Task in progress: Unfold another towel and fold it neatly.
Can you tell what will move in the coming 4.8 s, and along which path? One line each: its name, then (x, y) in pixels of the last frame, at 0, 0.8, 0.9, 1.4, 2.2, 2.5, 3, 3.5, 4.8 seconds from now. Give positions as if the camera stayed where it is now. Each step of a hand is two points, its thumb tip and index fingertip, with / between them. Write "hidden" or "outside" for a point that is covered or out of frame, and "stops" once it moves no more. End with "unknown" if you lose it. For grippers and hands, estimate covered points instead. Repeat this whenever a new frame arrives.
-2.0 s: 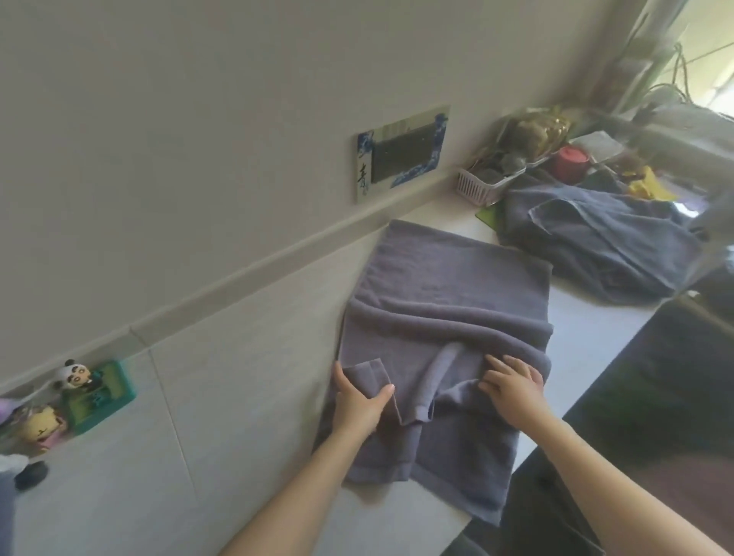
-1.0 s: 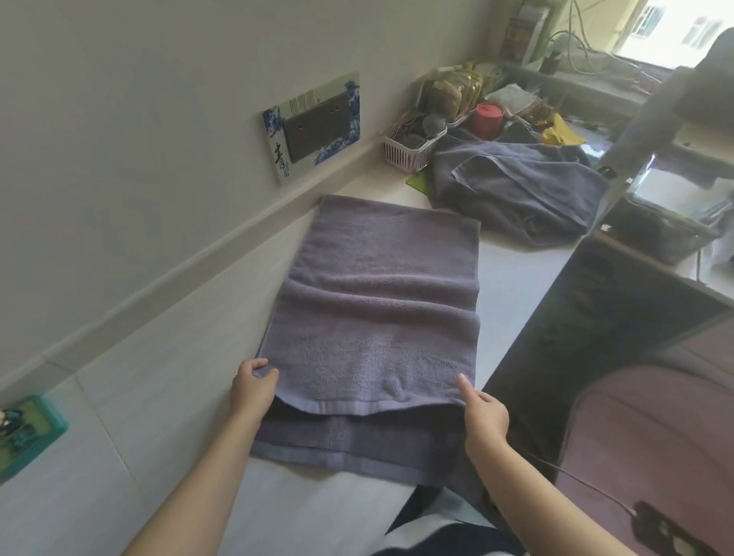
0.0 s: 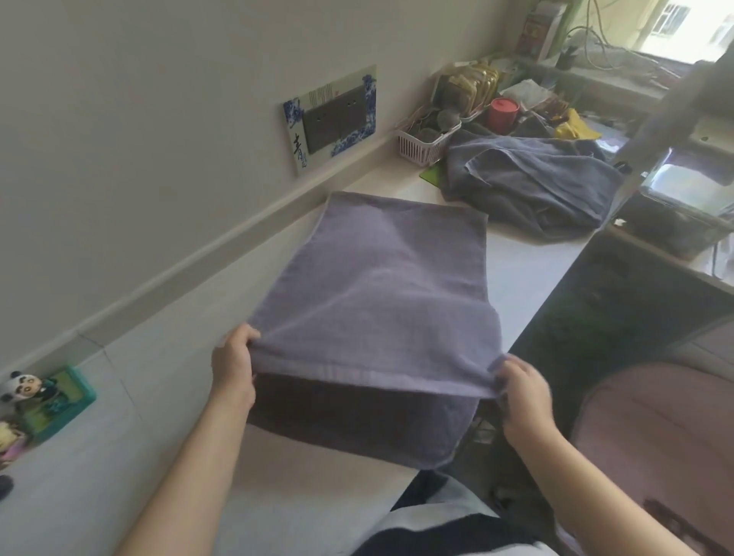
gray-purple towel: (384, 310) (384, 323) (385, 322) (383, 320) (386, 330) (388, 328) (395, 315) (394, 306) (394, 274)
left hand: (256, 335)/(258, 341) (243, 387)/(242, 392) (249, 390)/(241, 389) (324, 393)/(305, 363) (357, 396)/(338, 355) (363, 385)/(344, 368) (339, 315)/(337, 317) (317, 246)/(303, 248) (291, 187)/(288, 185)
right hand: (491, 379)/(487, 375) (446, 425)/(452, 433) (443, 426)/(452, 431) (445, 394)/(457, 380) (489, 367)/(499, 332) (459, 343)/(464, 349) (446, 283)/(446, 283) (444, 228)/(461, 217) (445, 179)/(445, 171)

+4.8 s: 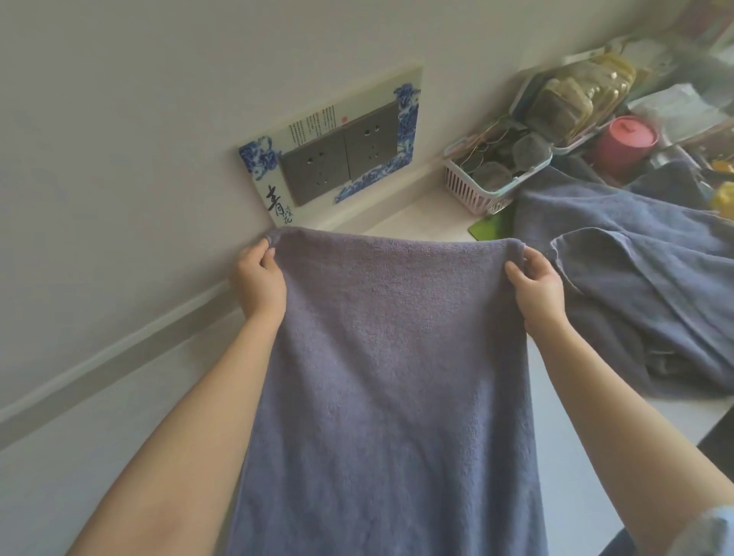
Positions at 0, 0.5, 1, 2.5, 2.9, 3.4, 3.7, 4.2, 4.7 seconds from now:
gray-purple towel: (392, 418) (391, 423) (395, 426) (379, 504) outside outside (376, 457) (380, 434) (380, 420)
left hand: (265, 252)/(264, 243) (369, 365)/(360, 326) (370, 367)/(363, 328) outside outside outside (226, 457)/(235, 439) (228, 405)/(252, 418) (272, 439)/(255, 451)
right hand: (504, 265)/(507, 248) (410, 369)/(406, 340) (417, 347)/(418, 319) outside outside outside (541, 483)/(523, 479) (535, 421)/(511, 431) (485, 454)/(516, 475)

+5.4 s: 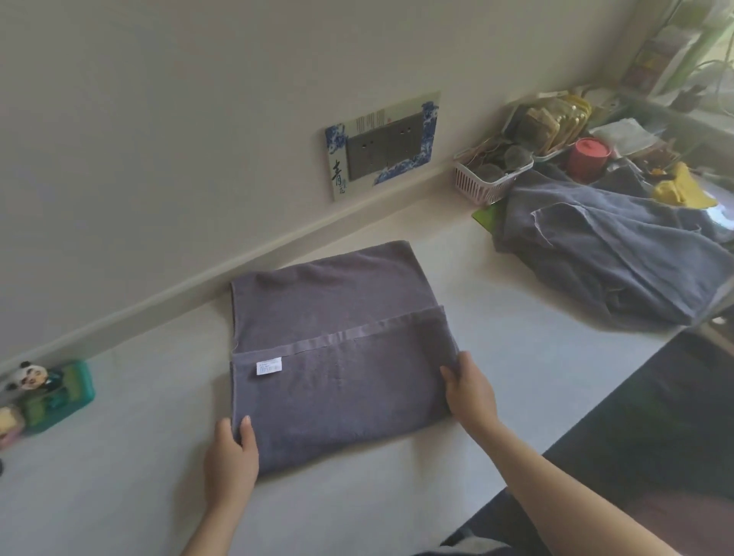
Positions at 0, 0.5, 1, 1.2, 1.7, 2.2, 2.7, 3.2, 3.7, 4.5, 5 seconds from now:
gray-purple towel: (339, 353) (303, 377) (316, 386) (317, 382) (317, 373) (312, 366) (317, 371) (319, 372) (322, 397) (307, 404) (298, 388)
left hand: (247, 417)/(242, 440) (209, 455)/(218, 487) (229, 497)/(226, 523) (214, 469)/(218, 498) (198, 449)/(204, 464) (252, 420)/(232, 405) (276, 445)/(262, 428) (327, 485)/(320, 460) (326, 490)/(324, 489) (248, 370)/(241, 388) (282, 380)/(267, 363)
right hand: (449, 367)/(458, 373) (429, 354)/(437, 367) (435, 362)/(443, 374) (419, 350)/(432, 359) (413, 326)/(421, 331) (391, 339)/(388, 313) (394, 360)/(393, 341) (391, 429)/(385, 416) (396, 431)/(397, 429) (312, 329)/(320, 318) (295, 362)/(289, 349)

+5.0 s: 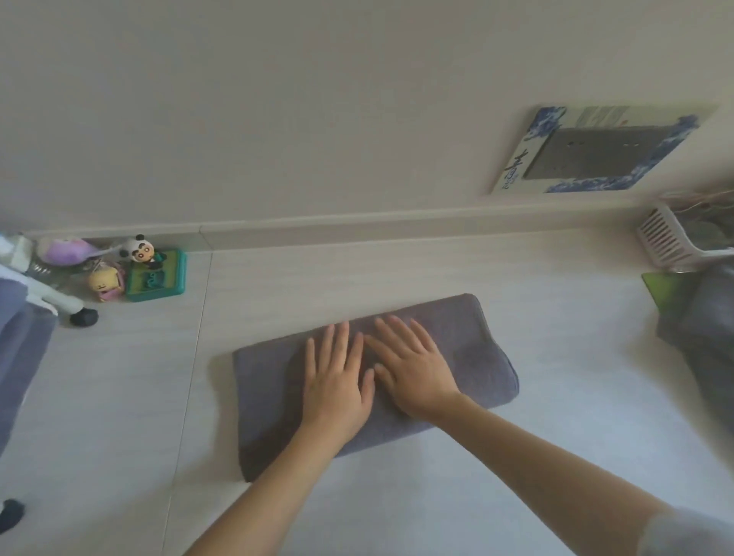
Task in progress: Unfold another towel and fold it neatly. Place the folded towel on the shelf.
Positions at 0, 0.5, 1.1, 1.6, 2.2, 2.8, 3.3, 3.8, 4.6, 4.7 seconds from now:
gray-purple towel: (373, 384) (370, 387) (376, 403) (404, 430) (439, 390) (452, 391) (449, 387) (441, 385) (220, 471) (122, 484)
left hand: (361, 369)/(351, 340) (307, 379)/(283, 351) (286, 397)/(277, 397) (356, 370)/(315, 349) (482, 366)/(460, 355) (439, 368)/(412, 335) (443, 371)/(418, 337) (431, 378)/(410, 346) (185, 457)/(200, 445) (93, 450)/(118, 429)
right hand: (382, 358)/(378, 337) (414, 342)/(427, 307) (372, 399)/(370, 373) (446, 385)/(428, 374) (520, 369)/(467, 372) (493, 404)/(472, 382) (477, 390)/(463, 358) (463, 385)/(468, 347) (271, 420)/(283, 389) (200, 399)/(224, 363)

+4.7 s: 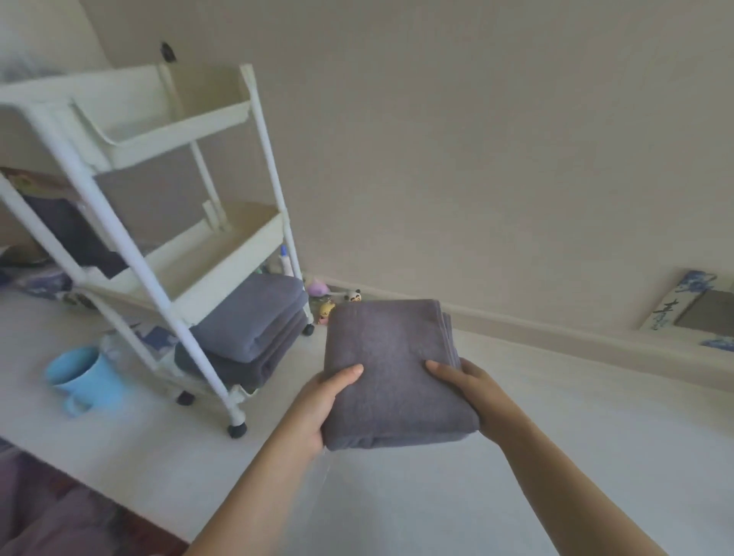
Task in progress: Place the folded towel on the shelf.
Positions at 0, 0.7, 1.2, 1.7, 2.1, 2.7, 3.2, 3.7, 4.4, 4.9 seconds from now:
gray-purple towel: (393, 373) (246, 211) (190, 223) (176, 236) (176, 228) (208, 229) stops
left hand: (363, 364)/(360, 367) (184, 204)/(179, 223) (162, 203)/(95, 211) (175, 250)/(123, 246) (186, 233)/(141, 221) (417, 283)/(426, 278) outside outside outside outside
right hand: (422, 357)/(421, 355) (274, 171)/(273, 161) (224, 185)/(215, 172) (241, 201)/(233, 207) (255, 202)/(245, 199) (454, 287)/(442, 276) outside outside outside outside

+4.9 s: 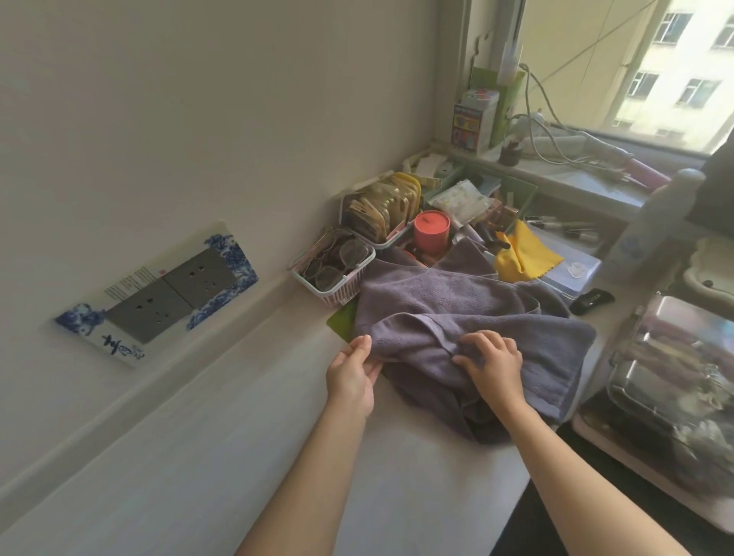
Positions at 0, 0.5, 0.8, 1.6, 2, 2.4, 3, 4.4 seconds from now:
gray-purple towel: (473, 350) (468, 346) (469, 368) outside outside outside outside outside
left hand: (371, 342)/(367, 339) (364, 345)/(363, 340) (281, 351)/(288, 346) outside outside outside outside outside
right hand: (453, 355)/(460, 344) (456, 342)/(458, 340) (428, 364)/(433, 369) outside outside outside outside outside

